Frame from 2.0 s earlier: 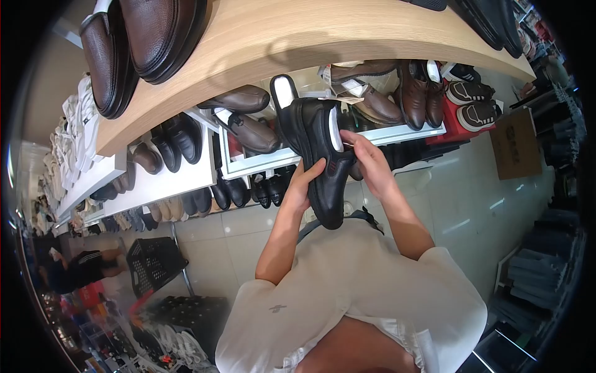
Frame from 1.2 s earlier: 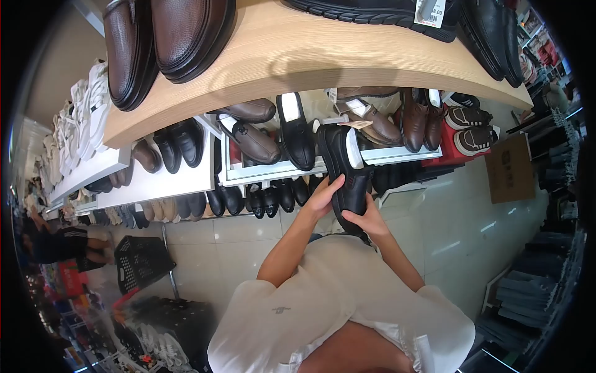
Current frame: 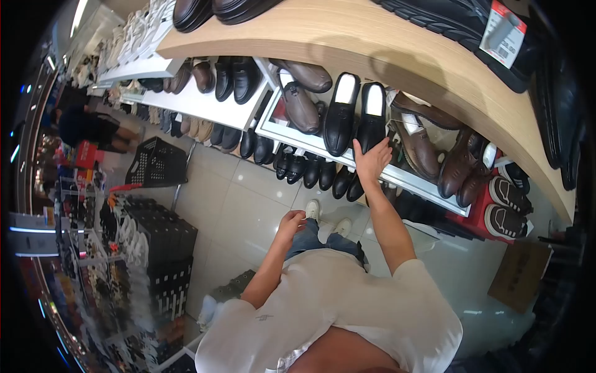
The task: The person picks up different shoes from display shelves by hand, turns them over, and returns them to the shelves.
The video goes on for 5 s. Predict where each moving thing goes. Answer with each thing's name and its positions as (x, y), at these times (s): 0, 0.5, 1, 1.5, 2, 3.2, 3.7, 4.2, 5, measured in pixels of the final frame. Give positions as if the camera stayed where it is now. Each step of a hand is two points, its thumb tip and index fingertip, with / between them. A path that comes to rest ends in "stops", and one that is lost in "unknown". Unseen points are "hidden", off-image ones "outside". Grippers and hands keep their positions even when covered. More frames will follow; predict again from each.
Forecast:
black leather loafer: (372, 117) (368, 123) (360, 132) stops
brown slip-on shoe: (203, 76) (203, 76) (203, 76) (203, 76) (203, 76) (203, 76) (202, 77) (172, 102) (145, 115)
left hand: (302, 213)/(303, 212) (281, 229)/(284, 228) (227, 244)/(234, 242) (194, 254)/(200, 254) (164, 210)/(170, 211) (134, 154)/(136, 155) (140, 137)/(142, 138) (148, 122)/(155, 125) (139, 105)/(149, 109)
right hand: (355, 142)/(388, 139) (354, 142)/(388, 138) (323, 195)/(342, 191) (299, 235)/(309, 236) (248, 183)/(255, 185) (173, 114)/(178, 112) (197, 90)/(207, 77) (159, 110)/(171, 116) (119, 113)/(125, 104)

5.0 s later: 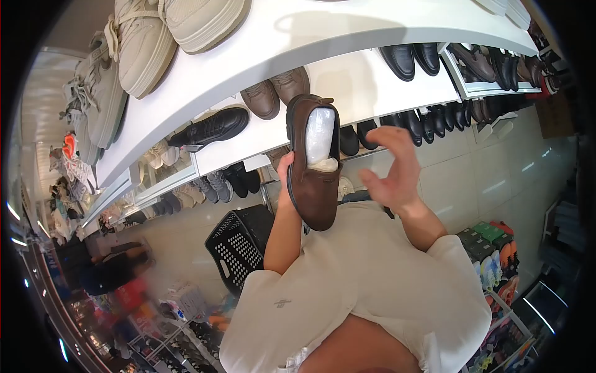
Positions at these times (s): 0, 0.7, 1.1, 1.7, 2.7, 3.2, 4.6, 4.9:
brown slip-on shoe: (313, 162) (342, 171) (340, 160) (336, 160) (337, 152) (341, 148) (354, 151) (348, 152)
left hand: (286, 150)/(321, 143) (323, 142)/(347, 148) (321, 165)/(344, 160) (306, 169)/(335, 160) (328, 183)/(318, 143) (350, 192)/(317, 139) (354, 186)/(342, 163) (350, 183)/(345, 160)
right hand: (355, 176)/(375, 133) (345, 129)/(356, 148) (349, 130)/(363, 137) (337, 196)/(361, 136) (345, 176)/(343, 149) (348, 172)/(339, 151) (345, 168)/(376, 127) (347, 168)/(374, 130)

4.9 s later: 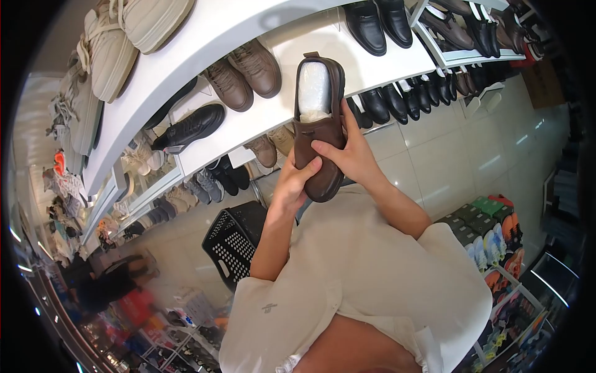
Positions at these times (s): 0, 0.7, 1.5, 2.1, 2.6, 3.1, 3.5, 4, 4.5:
brown slip-on shoe: (319, 129) (307, 119) (331, 58) (322, 45) (317, 41) stops
left hand: (320, 158)/(316, 138) (317, 138)/(314, 132) (285, 180)/(285, 178) (299, 253)/(301, 256) (307, 254)/(310, 255) (313, 254)/(315, 255) (344, 240)/(344, 242) (413, 203)/(403, 209) (451, 150)/(443, 157)
right hand: (315, 144)/(342, 104) (325, 164)/(327, 156) (359, 63)/(358, 69) (341, 45)/(351, 50) (377, 127)/(393, 115) (422, 256)/(425, 253) (445, 231)/(444, 233) (462, 237)/(459, 240) (477, 218)/(477, 218)

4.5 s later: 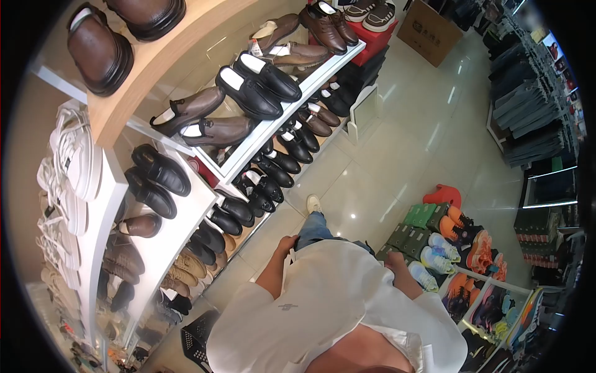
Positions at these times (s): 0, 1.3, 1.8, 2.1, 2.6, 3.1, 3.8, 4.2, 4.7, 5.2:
black leather loafer: (270, 77) (277, 77) (309, 73) (315, 71) (315, 61) (316, 65) (316, 74) (313, 83) (271, 73) (270, 85)
left hand: (298, 234)/(296, 243) (279, 102)/(257, 88) (298, 68)/(288, 76) (307, 62)/(296, 69) (303, 61)/(291, 61) (305, 71)/(296, 68) (308, 63)/(292, 74) (293, 82)/(287, 94) (314, 119)/(312, 128) (323, 144)/(322, 147)
right hand: (385, 261)/(387, 259) (285, 90)/(288, 68) (323, 70)/(312, 78) (328, 68)/(315, 73) (339, 74)/(326, 51) (356, 63)/(336, 56) (350, 75)/(334, 77) (345, 87)/(332, 91) (294, 81)/(288, 84) (294, 93)/(308, 99)

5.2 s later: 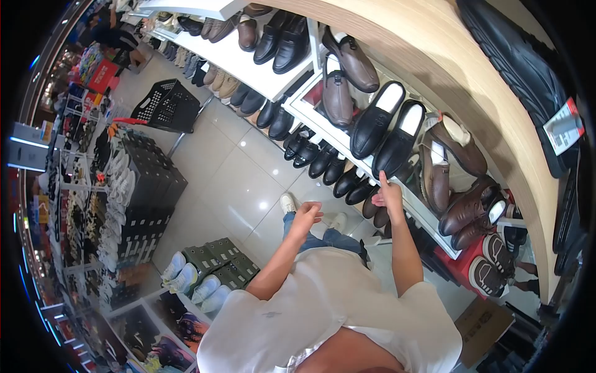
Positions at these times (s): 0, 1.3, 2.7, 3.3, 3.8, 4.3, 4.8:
taupe lace-up shoe: (222, 28) (222, 28) (222, 28) (220, 33) (183, 48) (169, 45) (163, 48)
left hand: (317, 203)/(319, 204) (212, 239)/(215, 241) (146, 93)/(150, 95) (158, 72)/(162, 74) (169, 43)/(177, 47) (165, 33)/(164, 40) (163, 36)/(161, 43)
right hand: (382, 172)/(379, 189) (300, 181)/(307, 186) (196, 46)/(206, 44) (212, 25)/(226, 21) (169, 45)/(179, 48) (149, 42)/(153, 39) (153, 51)/(160, 38)

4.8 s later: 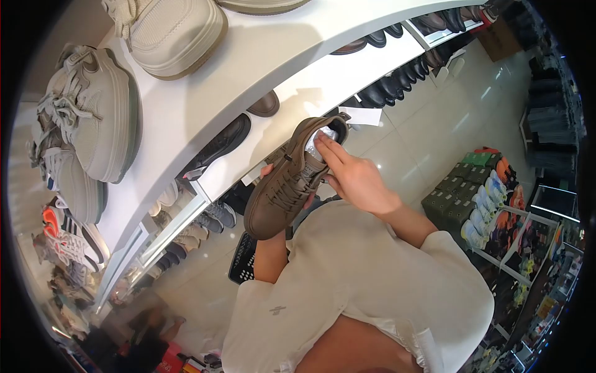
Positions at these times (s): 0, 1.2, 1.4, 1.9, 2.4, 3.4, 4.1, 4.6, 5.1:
taupe lace-up shoe: (291, 179) (320, 137) (320, 126) (277, 65) (286, 77) (283, 62) stops
left hand: (270, 165)/(307, 162) (298, 148)/(315, 138) (310, 141)/(314, 127) (287, 187)/(280, 181) (275, 197)/(274, 193) (304, 199)/(303, 202) (425, 132)/(417, 126) unknown
right hand: (334, 177)/(321, 144) (330, 181)/(330, 164) (330, 167)/(341, 136) (279, 88)/(301, 60) (284, 91)/(307, 70) (408, 234)/(406, 239) (461, 167)/(460, 168) unknown

